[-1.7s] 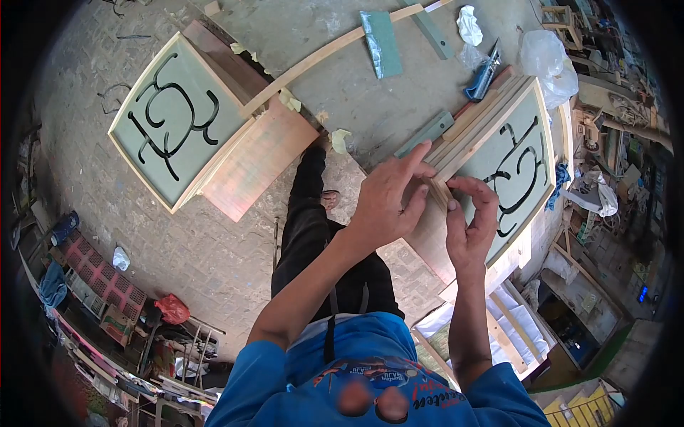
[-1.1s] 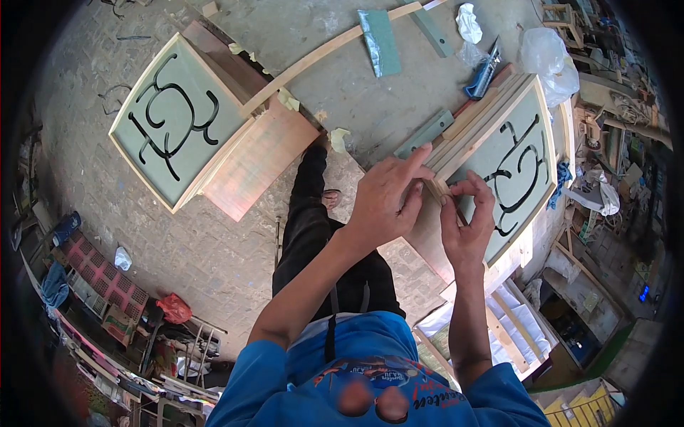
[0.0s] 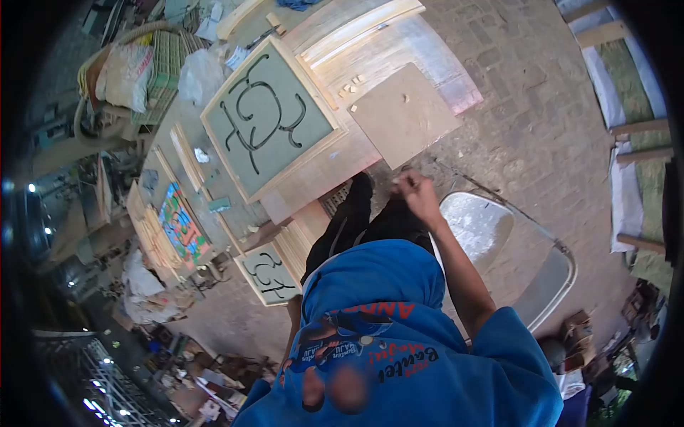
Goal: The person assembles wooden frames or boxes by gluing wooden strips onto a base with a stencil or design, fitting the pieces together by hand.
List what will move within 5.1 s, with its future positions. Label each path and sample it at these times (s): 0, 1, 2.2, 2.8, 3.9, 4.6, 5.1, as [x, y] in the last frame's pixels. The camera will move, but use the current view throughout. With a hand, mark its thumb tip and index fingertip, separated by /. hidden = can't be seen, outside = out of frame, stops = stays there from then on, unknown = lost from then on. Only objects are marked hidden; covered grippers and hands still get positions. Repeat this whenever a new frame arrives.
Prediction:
left hand: [298, 291]/[298, 295] [274, 195]/[269, 185] [332, 145]/[336, 118] [333, 146]/[333, 116] [242, 145]/[240, 134] [225, 196]/[222, 185] [212, 213]/[208, 206]
right hand: [397, 180]/[398, 183] [454, 199]/[443, 207] [393, 262]/[388, 263] [401, 255]/[395, 254] [414, 253]/[409, 252] [442, 243]/[429, 247] [382, 146]/[379, 167]

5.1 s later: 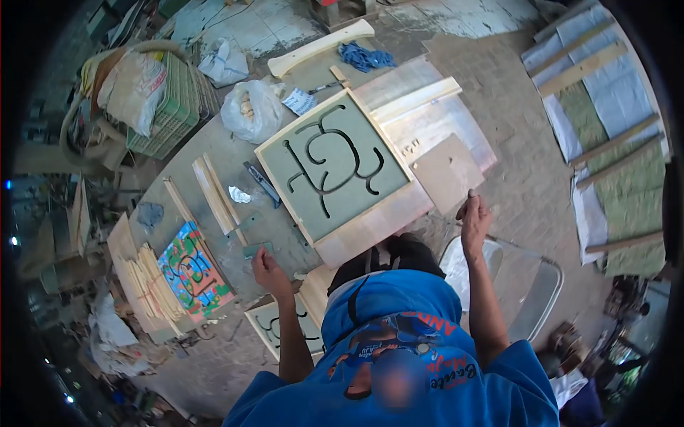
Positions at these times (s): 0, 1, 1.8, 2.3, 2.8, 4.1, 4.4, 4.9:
left hand: [268, 256]/[263, 248] [251, 243]/[259, 242] [246, 224]/[239, 220] [259, 218]/[256, 216] [263, 214]/[261, 212] [271, 184]/[267, 192] stops
right hand: [473, 192]/[463, 208] [394, 107]/[396, 120] [383, 91]/[378, 88] [355, 89]/[345, 86] [351, 92]/[346, 91] stops

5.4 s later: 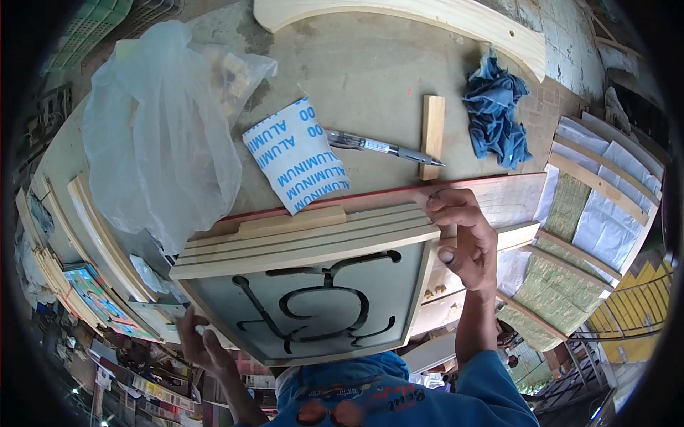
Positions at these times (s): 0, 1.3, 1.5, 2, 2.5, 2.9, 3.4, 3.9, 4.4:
wooden frame with green maze panel: [312, 302] [387, 300] [393, 304] [363, 318] [352, 318] [349, 319] [346, 319] [338, 311] [334, 310]
left hand: [205, 328]/[194, 311] [419, 254]/[435, 208] [408, 251]/[440, 210] [407, 241]/[436, 195] [408, 241]/[440, 197] [411, 241]/[441, 200] [412, 242]/[439, 199] [413, 245]/[445, 202] [412, 247]/[451, 203]
right hand: [436, 249]/[439, 223] [439, 287]/[452, 263] [449, 296]/[462, 282] [415, 355]/[407, 360] [401, 352]/[394, 343] [402, 352]/[396, 343] [404, 352]/[402, 343] stops

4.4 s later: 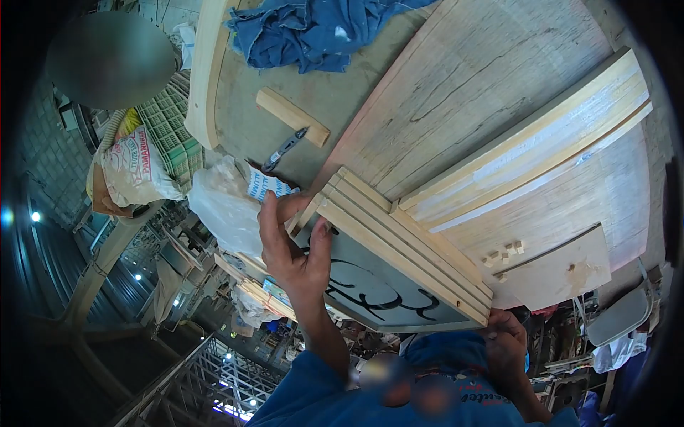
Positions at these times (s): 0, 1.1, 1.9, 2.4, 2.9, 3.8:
left hand: [323, 221]/[263, 188] [322, 218]/[261, 190] [289, 244]/[245, 217] [268, 281]/[245, 266] [262, 293]/[256, 286] [271, 280]/[265, 273]
right hand: [493, 341]/[489, 326] [494, 337]/[489, 324] [513, 328]/[513, 335] [434, 309]/[428, 291] [311, 290]/[342, 288] [242, 227]/[290, 194]

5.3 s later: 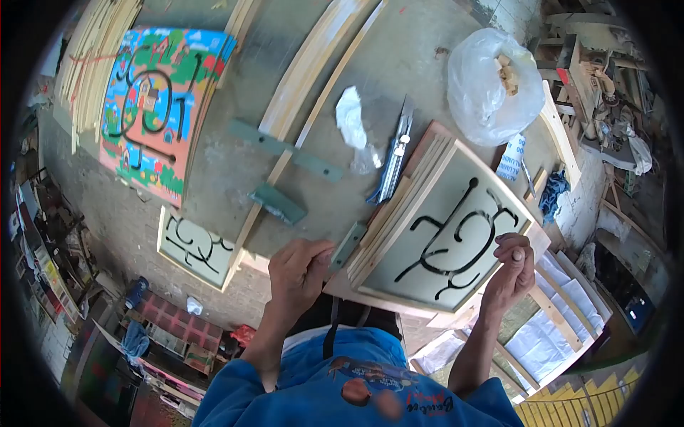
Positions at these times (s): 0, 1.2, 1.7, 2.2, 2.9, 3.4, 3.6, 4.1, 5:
left hand: [324, 252]/[329, 243] [342, 284]/[350, 275] [387, 240]/[399, 219] [379, 217]/[389, 205] [322, 290]/[327, 287] [332, 329]/[338, 327] [333, 327]/[336, 325] [338, 301]/[314, 294] [336, 297]/[325, 291]
right hand: [518, 249]/[501, 259] [424, 282]/[417, 272] [449, 221]/[444, 203] [451, 199]/[445, 184] [449, 206]/[447, 193] [432, 306]/[426, 304] [423, 327]/[420, 325] [394, 315]/[400, 304] [386, 313]/[397, 299]

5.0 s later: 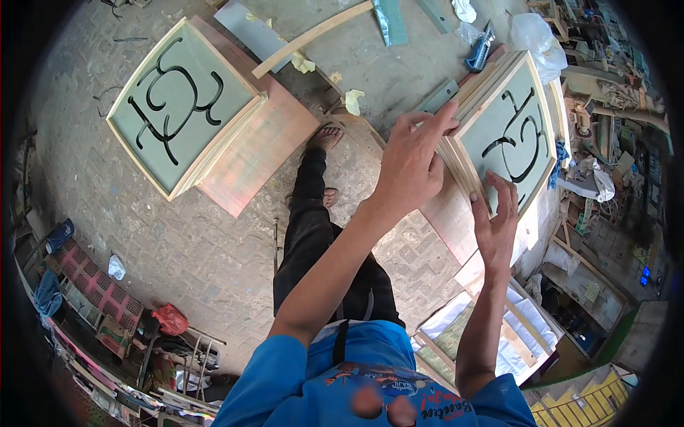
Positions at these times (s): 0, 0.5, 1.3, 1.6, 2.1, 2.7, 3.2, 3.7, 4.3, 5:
small white stick: hidden hidden [430, 306] [434, 306] [441, 306] [470, 275] [491, 251] [486, 246] [483, 244] hidden
left hand: [426, 152]/[453, 100] [425, 148]/[452, 101] [196, 262]/[185, 254] [195, 248]/[186, 238] [238, 261]/[224, 249] [264, 269]/[261, 255] [406, 165]/[414, 140] [426, 164]/[433, 123] [420, 163]/[426, 131] [425, 158]/[423, 105]
right hand: [476, 195]/[490, 173] [480, 191]/[494, 175] [442, 298]/[435, 295] [442, 290]/[429, 292] [456, 294]/[444, 294] [488, 255]/[496, 241] [483, 262]/[493, 246] [478, 256]/[497, 247] [481, 250]/[487, 242] [403, 249]/[394, 266]

